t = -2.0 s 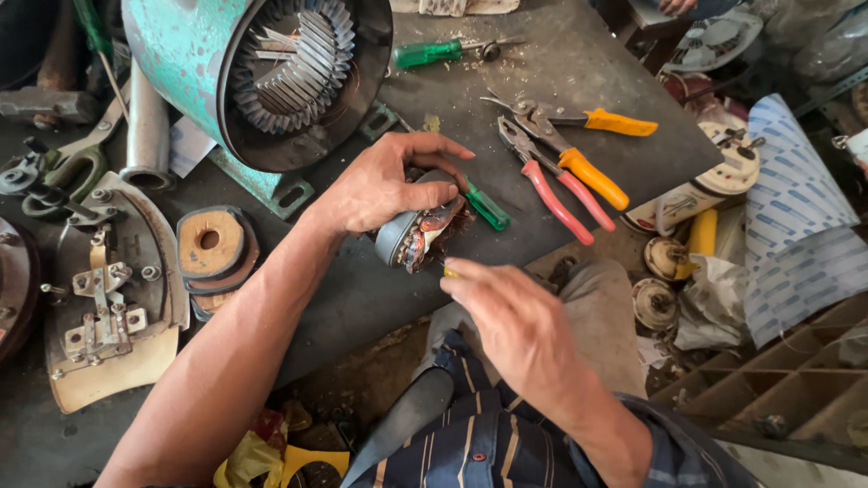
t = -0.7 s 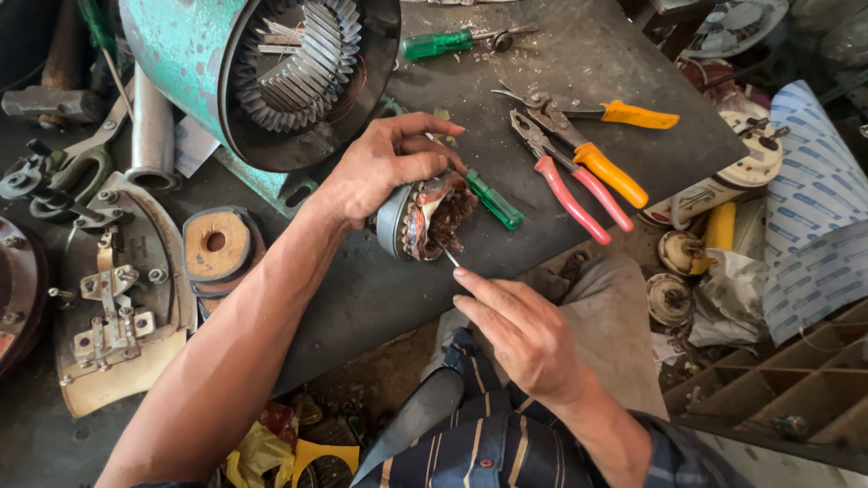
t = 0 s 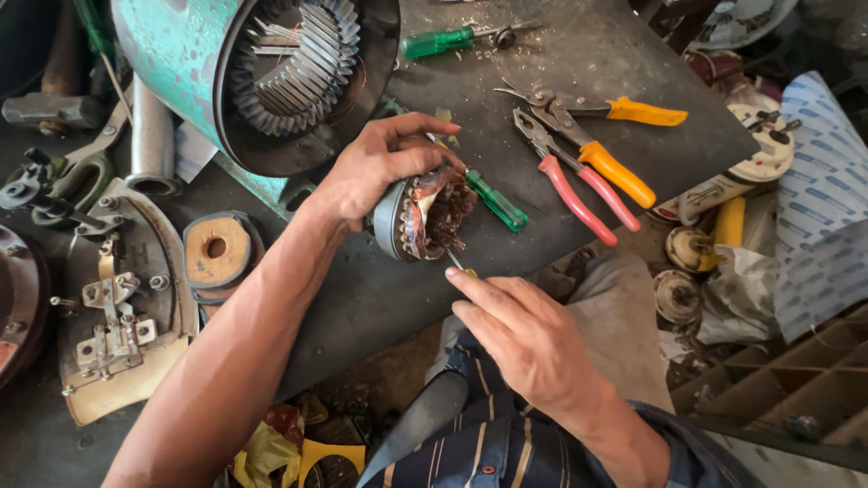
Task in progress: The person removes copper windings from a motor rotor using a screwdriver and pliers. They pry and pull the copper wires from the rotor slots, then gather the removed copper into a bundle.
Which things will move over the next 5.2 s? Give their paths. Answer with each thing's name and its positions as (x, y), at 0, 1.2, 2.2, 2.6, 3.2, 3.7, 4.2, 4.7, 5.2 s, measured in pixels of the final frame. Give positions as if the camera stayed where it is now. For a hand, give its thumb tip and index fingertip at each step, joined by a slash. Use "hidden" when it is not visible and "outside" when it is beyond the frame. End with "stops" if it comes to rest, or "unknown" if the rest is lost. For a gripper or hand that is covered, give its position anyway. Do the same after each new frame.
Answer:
small motor rotor with copper windings: (422, 216) (414, 227) (418, 221) (423, 236) stops
small yellow screwdriver: (464, 270) (467, 221) (476, 165) stops
red-handled pliers: (570, 174) (570, 174) (551, 161) (569, 181) (549, 292) (513, 277) (512, 284) (507, 287) (506, 278)
left hand: (437, 161)/(458, 133) (442, 176)/(465, 129) (442, 172)/(476, 137) (449, 192)/(488, 150) (453, 187)/(484, 153) (454, 188)/(484, 152) (454, 200)/(484, 144) (446, 198)/(479, 139) (454, 196)/(481, 134)
right hand: (472, 326)/(466, 305) (448, 235)/(457, 211) (543, 197)/(552, 150) (581, 219)/(590, 193) (570, 324)/(559, 298) (525, 307)/(533, 276) (545, 336)/(536, 328) (531, 319)/(516, 294) (557, 314)/(541, 309)

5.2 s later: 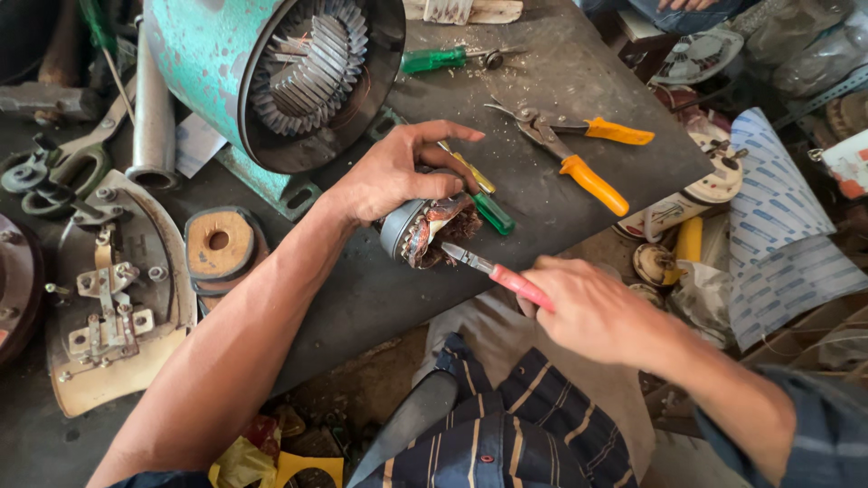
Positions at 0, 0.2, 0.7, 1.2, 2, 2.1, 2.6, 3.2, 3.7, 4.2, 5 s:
red-handled pliers: (498, 274) (505, 272) (496, 283) (493, 278) (490, 287) (489, 285) (490, 280) (485, 287) (512, 295) (510, 292) (486, 298)
right hand: (547, 304)/(532, 300) (548, 319)/(538, 322) (515, 332)/(499, 317) (527, 309)/(517, 295) (498, 333)/(486, 326) (507, 327)/(500, 307) (493, 302)/(510, 295) (500, 332)/(489, 325) (538, 338)/(521, 295) (508, 319)/(525, 287) (503, 346)/(494, 340)

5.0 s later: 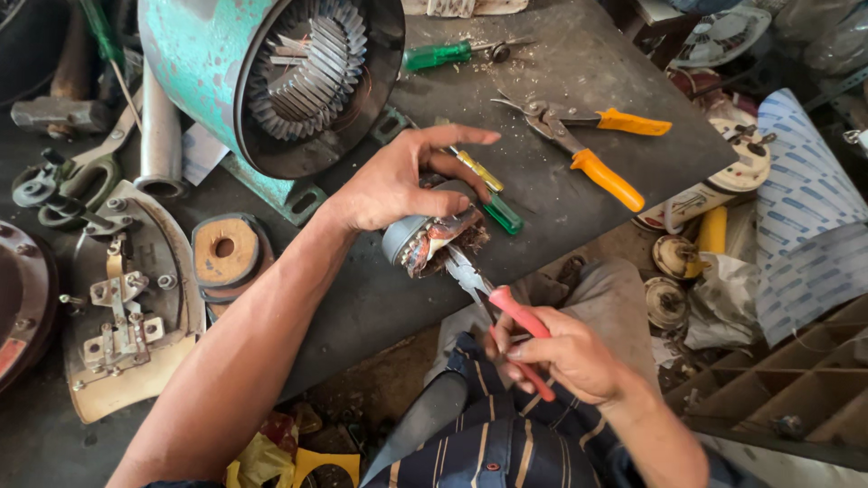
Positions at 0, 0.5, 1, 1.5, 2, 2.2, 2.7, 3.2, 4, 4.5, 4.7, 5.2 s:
red-handled pliers: (494, 304) (492, 299) (506, 305) (501, 303) (492, 293) (489, 298) (490, 306) (469, 312) (508, 315) (499, 290) (491, 303) (506, 310)
left hand: (462, 209)/(496, 138) (449, 197)/(483, 135) (449, 189)/(479, 135) (447, 190)/(477, 137) (447, 187)/(476, 135) (452, 191)/(481, 134) (463, 213)/(495, 129) (440, 197)/(473, 121) (453, 192)/(481, 130) (454, 194)/(481, 133) (454, 191)/(481, 129) (451, 184)/(479, 130)
right hand: (512, 353)/(503, 346) (508, 353)/(501, 321) (518, 342)/(516, 303) (517, 341)/(515, 303) (495, 319)/(503, 299) (514, 327)/(510, 309) (511, 354)/(499, 346) (489, 351)/(484, 345) (529, 353)/(523, 311) (511, 320)/(513, 291) (510, 337)/(512, 314) (523, 351)/(529, 320)

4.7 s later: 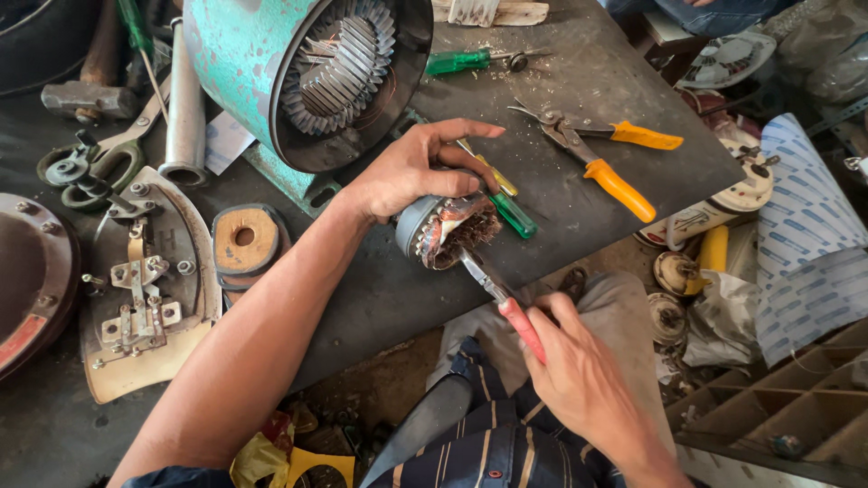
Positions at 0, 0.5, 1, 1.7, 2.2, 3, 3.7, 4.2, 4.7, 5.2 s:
small motor rotor with copper windings: (446, 228) (444, 225) (449, 234) (447, 230) (446, 228) (449, 223) (446, 224) (458, 208) (467, 198) (466, 192)
red-handled pliers: (506, 302) (518, 311) (514, 307) (518, 291) (508, 284) (568, 178) (578, 176) stops
left hand: (475, 189)/(504, 131) (472, 183)/(501, 132) (479, 197)/(507, 143) (474, 191)/(499, 139) (471, 184)/(495, 126) (476, 174)/(494, 161) (468, 181)/(495, 141) (469, 154)/(470, 147) (471, 141)/(471, 98) (478, 142)/(473, 108)
right hand: (522, 337)/(523, 315) (534, 352)/(540, 322) (531, 336)/(537, 305) (518, 303)/(535, 290) (511, 320)/(495, 314) (567, 208)/(582, 174) (477, 239)/(493, 160) (448, 264)/(484, 181) (499, 212)/(482, 141) (455, 228)/(469, 191)

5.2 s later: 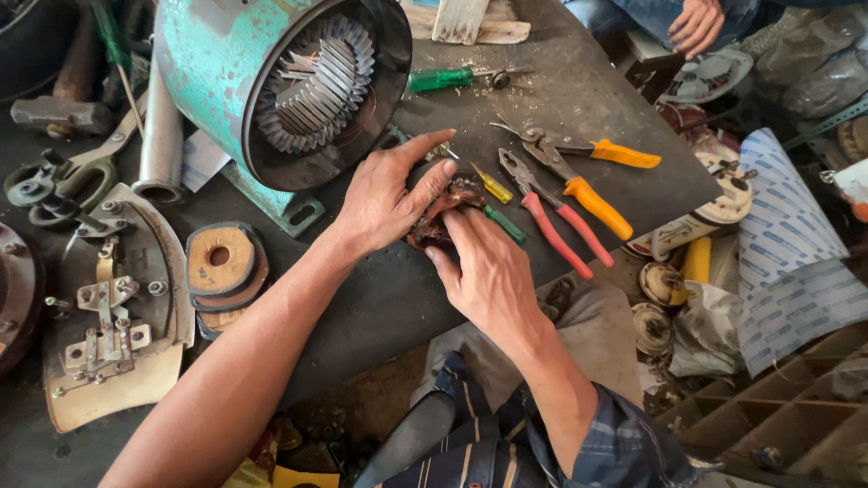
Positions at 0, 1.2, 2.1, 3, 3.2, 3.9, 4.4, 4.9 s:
small motor rotor with copper windings: (441, 214) (440, 219) (435, 220) (430, 215) (428, 208) (421, 210) (421, 216) (426, 226)
green-handled screwdriver with yellow-sleeved shaft: (495, 217) (495, 217) (495, 217) (495, 217) (495, 217) (532, 206) (572, 310) (532, 301)
bundle of copper wire: hidden (484, 265) (493, 265) (486, 241) stops
left hand: (452, 165)/(448, 130) (461, 214)/(469, 132) (462, 208)/(451, 125) (451, 193)/(436, 129) (445, 184)/(424, 123) (450, 182)/(458, 145) (437, 196)/(452, 166) (458, 223)/(469, 174)
right hand: (431, 251)/(444, 213) (458, 261)/(478, 244) (461, 265)/(478, 256) (524, 238)/(526, 223) (518, 236)/(520, 211) (552, 231)/(559, 202) (591, 349)/(628, 337) (538, 334)/(563, 320)

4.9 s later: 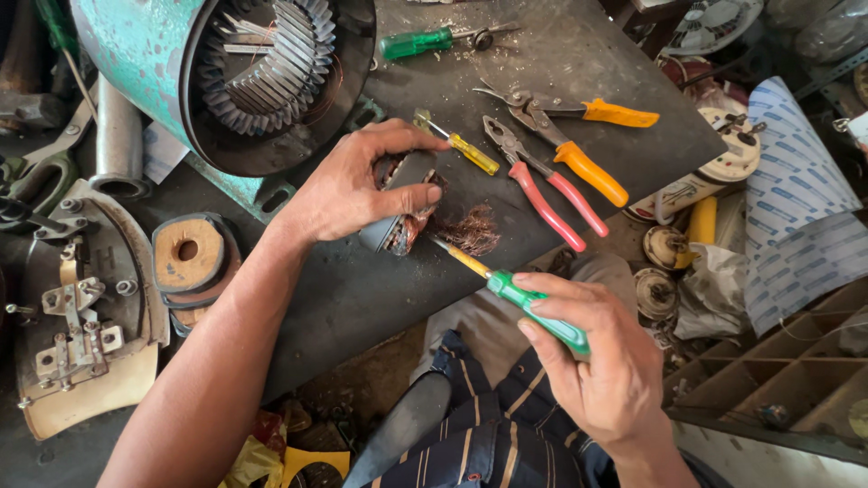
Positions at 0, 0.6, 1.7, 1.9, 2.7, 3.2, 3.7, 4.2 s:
small motor rotor with copper windings: (400, 206) (397, 200) (395, 200) (393, 194) (405, 177) (394, 159) (402, 165) (398, 183)
green-handled screwdriver with yellow-sleeved shaft: (505, 285) (475, 170) (443, 305) (482, 281) (502, 84) (477, 49) (523, 115) (503, 246)
left hand: (433, 201)/(444, 147) (420, 188)/(436, 136) (412, 165)/(418, 109) (414, 166)/(420, 109) (429, 170)/(429, 79) (411, 134)/(393, 38) (419, 152)/(407, 43) (420, 165)/(409, 55)
right hand: (521, 316)/(546, 300) (478, 161)/(488, 151) (453, 367)/(441, 323) (493, 328)/(487, 299) (517, 66)/(545, 39) (493, 9)/outside (546, 167)/(610, 119) (496, 302)/(549, 309)

